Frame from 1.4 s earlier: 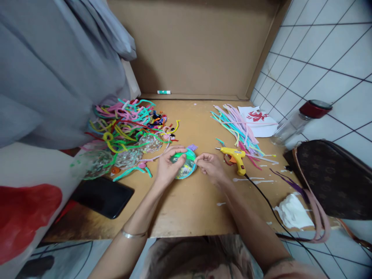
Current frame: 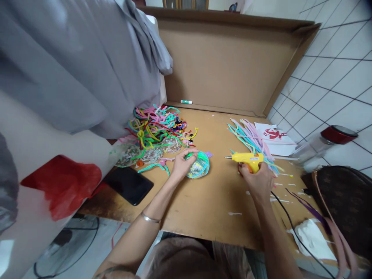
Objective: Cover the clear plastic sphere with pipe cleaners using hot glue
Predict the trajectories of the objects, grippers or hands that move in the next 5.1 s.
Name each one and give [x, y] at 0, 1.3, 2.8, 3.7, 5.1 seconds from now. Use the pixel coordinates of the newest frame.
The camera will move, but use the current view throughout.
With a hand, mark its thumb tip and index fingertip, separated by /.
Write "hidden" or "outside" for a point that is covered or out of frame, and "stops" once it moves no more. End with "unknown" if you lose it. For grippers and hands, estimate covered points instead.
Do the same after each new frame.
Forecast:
yellow hot glue gun: [249, 160] [232, 161] [233, 161] [232, 161] [247, 167]
right hand: [243, 164]/[253, 164] [229, 167]/[233, 164] [231, 167]/[234, 165] [231, 168]/[234, 166] [214, 161]/[209, 164]

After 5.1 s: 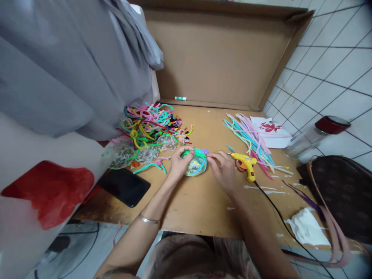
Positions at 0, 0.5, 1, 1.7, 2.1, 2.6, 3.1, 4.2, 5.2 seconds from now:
left hand: [193, 152]/[193, 151] [194, 152]/[194, 152] [196, 153]/[196, 152] [195, 151]/[194, 150] [194, 151]/[193, 150] [194, 151]/[193, 150] [194, 151]/[194, 151] [191, 152]/[192, 156] [189, 153]/[187, 157]
right hand: [210, 157]/[206, 159] [207, 158]/[204, 159] [209, 159]/[204, 161] [209, 160]/[204, 162] [209, 160]/[203, 162] [209, 160]/[202, 162] [210, 163]/[202, 163] [213, 165]/[208, 164] [214, 165]/[209, 166]

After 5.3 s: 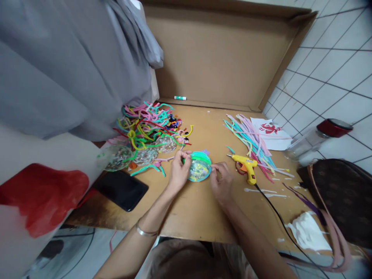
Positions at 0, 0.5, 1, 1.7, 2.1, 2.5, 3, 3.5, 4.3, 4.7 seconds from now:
left hand: [189, 156]/[187, 160] [190, 156]/[187, 159] [190, 159]/[196, 162] [199, 163]/[199, 163] [199, 164]/[199, 165] [199, 166]/[198, 167] [201, 163]/[196, 167] [197, 162]/[198, 163] stops
right hand: [215, 169]/[210, 169] [214, 171]/[209, 170] [212, 171]/[208, 171] [210, 167]/[210, 174] [211, 167]/[211, 174] [211, 166]/[211, 175] [210, 165]/[213, 175] [212, 163]/[214, 174] stops

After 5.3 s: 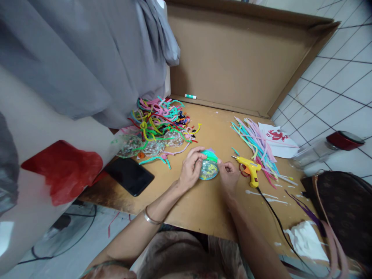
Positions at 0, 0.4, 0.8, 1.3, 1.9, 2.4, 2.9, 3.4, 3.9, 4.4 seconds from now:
left hand: [202, 158]/[206, 159] [201, 160]/[207, 161] [201, 162]/[210, 160] [209, 165]/[210, 154] [212, 167]/[212, 156] [212, 168]/[210, 152] [212, 168]/[209, 153] [212, 168]/[210, 154] [211, 167]/[211, 154] [210, 167]/[213, 156]
right hand: [219, 159]/[221, 170] [219, 159]/[221, 170] [220, 159]/[221, 170] [224, 163]/[219, 171] [223, 165]/[219, 171] [219, 166]/[217, 170] [219, 166]/[218, 170] [219, 166]/[217, 170] [218, 170]/[216, 170] [217, 170]/[215, 172]

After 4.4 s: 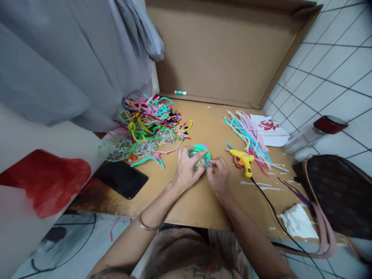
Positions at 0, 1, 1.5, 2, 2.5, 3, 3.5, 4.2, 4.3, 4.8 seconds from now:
left hand: [203, 163]/[206, 151] [200, 161]/[206, 153] [200, 160]/[207, 153] [201, 161]/[206, 151] [192, 155]/[193, 147] [193, 153]/[191, 148] [191, 152]/[191, 147] [206, 165]/[201, 151] stops
right hand: [211, 165]/[208, 166] [209, 165]/[206, 165] [209, 160]/[207, 165] [209, 159]/[210, 162] [210, 160]/[214, 159] [210, 161]/[213, 158] stops

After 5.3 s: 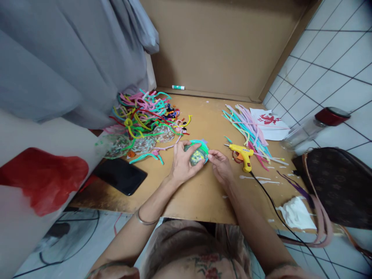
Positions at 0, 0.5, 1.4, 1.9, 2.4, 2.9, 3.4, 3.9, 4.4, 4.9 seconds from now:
left hand: [203, 159]/[201, 146] [203, 159]/[199, 145] [196, 153]/[194, 140] [199, 156]/[200, 144] [199, 156]/[199, 143] [199, 155]/[199, 145] [196, 152]/[198, 150] [195, 151]/[195, 154] [193, 150]/[195, 149] [192, 154]/[193, 156]
right hand: [207, 156]/[209, 153] [207, 157]/[209, 152] [211, 156]/[212, 154] [203, 154]/[199, 149] [208, 152]/[203, 151] [209, 151]/[202, 151] [208, 151]/[200, 151] [200, 147]/[202, 150] [201, 147]/[203, 146] [201, 147]/[203, 146]

